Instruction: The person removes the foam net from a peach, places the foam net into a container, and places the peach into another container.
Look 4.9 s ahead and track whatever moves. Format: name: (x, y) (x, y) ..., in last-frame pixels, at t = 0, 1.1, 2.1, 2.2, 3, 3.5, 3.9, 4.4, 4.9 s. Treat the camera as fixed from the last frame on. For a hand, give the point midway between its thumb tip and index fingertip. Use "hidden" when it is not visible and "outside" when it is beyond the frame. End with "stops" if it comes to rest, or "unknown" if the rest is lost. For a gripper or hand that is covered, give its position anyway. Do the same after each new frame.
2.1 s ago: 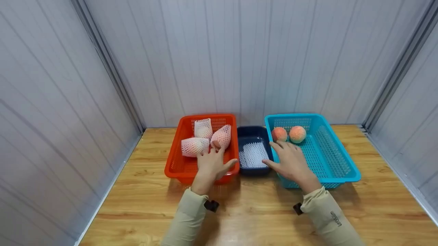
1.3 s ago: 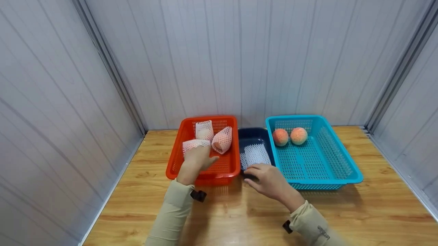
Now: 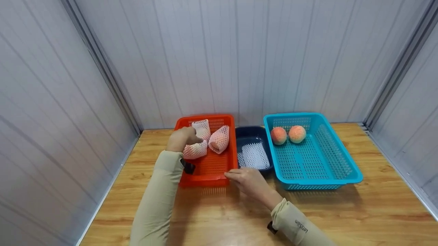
peach: (194, 150) (197, 147) (198, 145) (199, 144) (210, 140) (227, 149) (247, 161) (257, 179) (262, 190)
white foam net: (195, 150) (200, 147) (200, 145) (202, 144) (213, 141) (230, 148) (250, 161) (261, 179) (265, 190)
left hand: (196, 139) (193, 151) (194, 148) (194, 148) (206, 142) (223, 147) (243, 162) (254, 180) (258, 191)
right hand: (224, 176) (224, 176) (225, 176) (225, 176) (238, 179) (257, 183) (268, 181) (275, 174) (275, 178)

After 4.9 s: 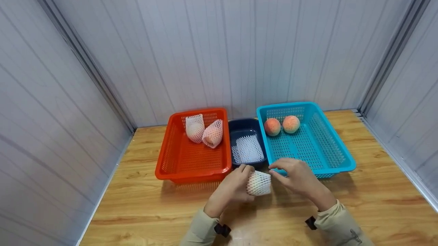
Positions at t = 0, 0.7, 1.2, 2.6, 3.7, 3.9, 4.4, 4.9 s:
peach: (255, 183) (254, 185) (254, 185) (249, 186) (249, 186) (250, 186) (248, 189) (249, 191)
white foam net: (258, 183) (257, 185) (256, 185) (250, 186) (251, 186) (251, 186) (249, 189) (250, 190)
left hand: (253, 183) (252, 185) (253, 185) (224, 192) (247, 184) (248, 185) (246, 188) (245, 190)
right hand: (267, 170) (267, 173) (268, 173) (269, 188) (270, 192) (270, 193) (272, 191) (266, 189)

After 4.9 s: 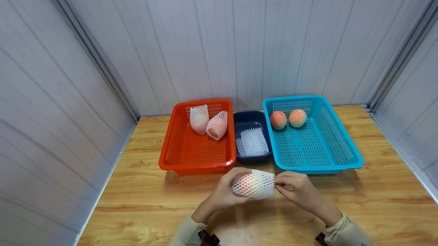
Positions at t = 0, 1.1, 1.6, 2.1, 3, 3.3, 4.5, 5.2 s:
peach: (253, 184) (253, 181) (257, 179) (261, 180) (271, 183) (278, 183) (289, 177) (287, 178)
white foam net: (255, 184) (255, 181) (256, 179) (259, 180) (260, 179) (259, 177) (256, 146) (250, 127)
left hand: (249, 184) (251, 179) (248, 176) (247, 179) (245, 179) (244, 178) (244, 154) (245, 132)
right hand: (271, 184) (255, 183) (257, 182) (259, 184) (268, 183) (273, 181) (285, 178) (284, 179)

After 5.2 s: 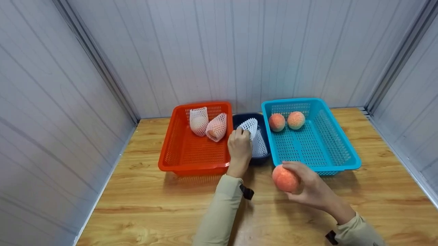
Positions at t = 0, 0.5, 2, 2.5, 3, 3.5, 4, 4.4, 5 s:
peach: (285, 178) (285, 179) (283, 178) (282, 175) (283, 174) (291, 159) (291, 123) (284, 109) (286, 120)
white foam net: (248, 128) (253, 139) (249, 139) stops
left hand: (243, 133) (247, 134) (258, 144) (261, 146) (260, 145) (268, 151) (283, 170) stops
right hand: (282, 180) (281, 180) (279, 179) (278, 176) (280, 174) (286, 158) (286, 122) (280, 106) (281, 117)

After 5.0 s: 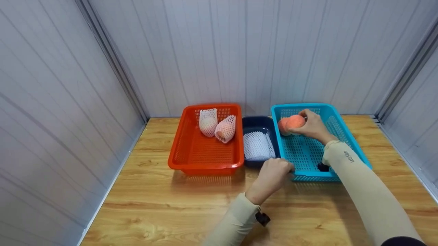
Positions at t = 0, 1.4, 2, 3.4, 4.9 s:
peach: (296, 124) (288, 138) stops
right hand: (291, 121) (283, 137) (283, 138) (287, 121) (293, 165)

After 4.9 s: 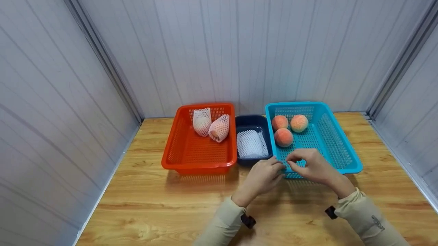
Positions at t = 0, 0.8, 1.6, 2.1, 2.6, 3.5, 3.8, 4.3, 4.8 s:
left hand: (283, 169) (256, 175) (240, 175) (232, 156) (227, 132) (220, 122) (221, 127) stops
right hand: (284, 163) (265, 165) (227, 162) stops

